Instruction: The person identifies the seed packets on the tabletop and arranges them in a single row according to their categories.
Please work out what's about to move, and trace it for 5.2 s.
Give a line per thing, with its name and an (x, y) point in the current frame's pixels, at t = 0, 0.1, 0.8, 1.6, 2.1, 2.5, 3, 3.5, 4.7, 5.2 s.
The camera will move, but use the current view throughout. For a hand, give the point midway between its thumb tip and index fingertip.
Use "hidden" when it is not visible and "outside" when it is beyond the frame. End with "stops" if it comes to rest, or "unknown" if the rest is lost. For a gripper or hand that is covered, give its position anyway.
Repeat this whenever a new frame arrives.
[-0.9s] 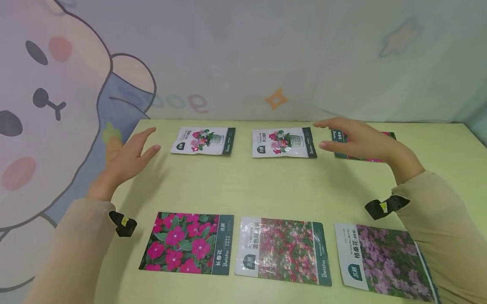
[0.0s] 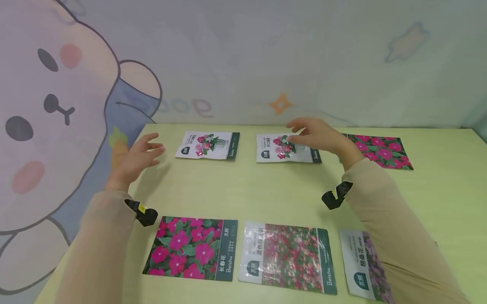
white lotus seed packet: (208, 145) (208, 145) (208, 145) (208, 145) (207, 147) (206, 149) (207, 147) (205, 149) (202, 148) (192, 159)
left hand: (164, 141) (166, 142) (172, 148) (179, 146) (180, 149) (182, 150) (182, 147) (180, 144) (191, 135) (187, 144)
right hand: (283, 135) (277, 135) (252, 137) (240, 141) (238, 144) (238, 147) (236, 143) (231, 140) (212, 149) (206, 163)

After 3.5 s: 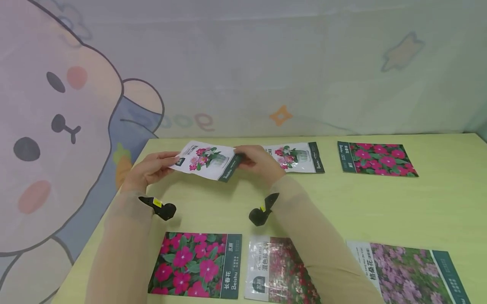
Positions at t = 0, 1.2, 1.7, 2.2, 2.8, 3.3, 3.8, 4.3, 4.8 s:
white lotus seed packet: (207, 160) (204, 160) (194, 171) (185, 184) (182, 187) stops
left hand: (183, 156) (193, 147) (190, 156) (180, 170) (177, 173) (175, 173) (173, 174) (173, 174) (168, 166)
right hand: (233, 151) (214, 160) (208, 175) (201, 187) (198, 190) (199, 190) (202, 188) (207, 185) (213, 178)

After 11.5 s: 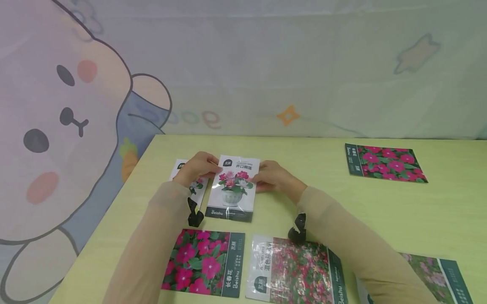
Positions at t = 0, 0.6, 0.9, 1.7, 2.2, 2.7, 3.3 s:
left hand: (221, 166) (219, 168) (218, 167) (214, 161) (227, 153) (241, 151) (259, 152)
right hand: (250, 174) (251, 173) (252, 173) (253, 172) (263, 165) (278, 157) (298, 152)

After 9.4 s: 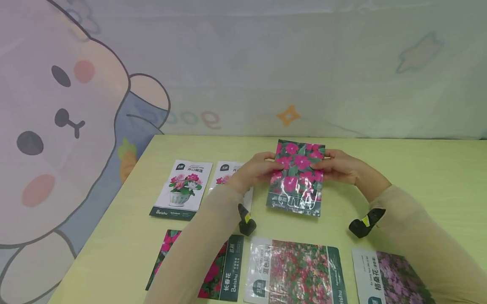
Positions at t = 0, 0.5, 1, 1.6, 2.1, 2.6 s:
green pink periwinkle seed packet: hidden (289, 189) (283, 192) stops

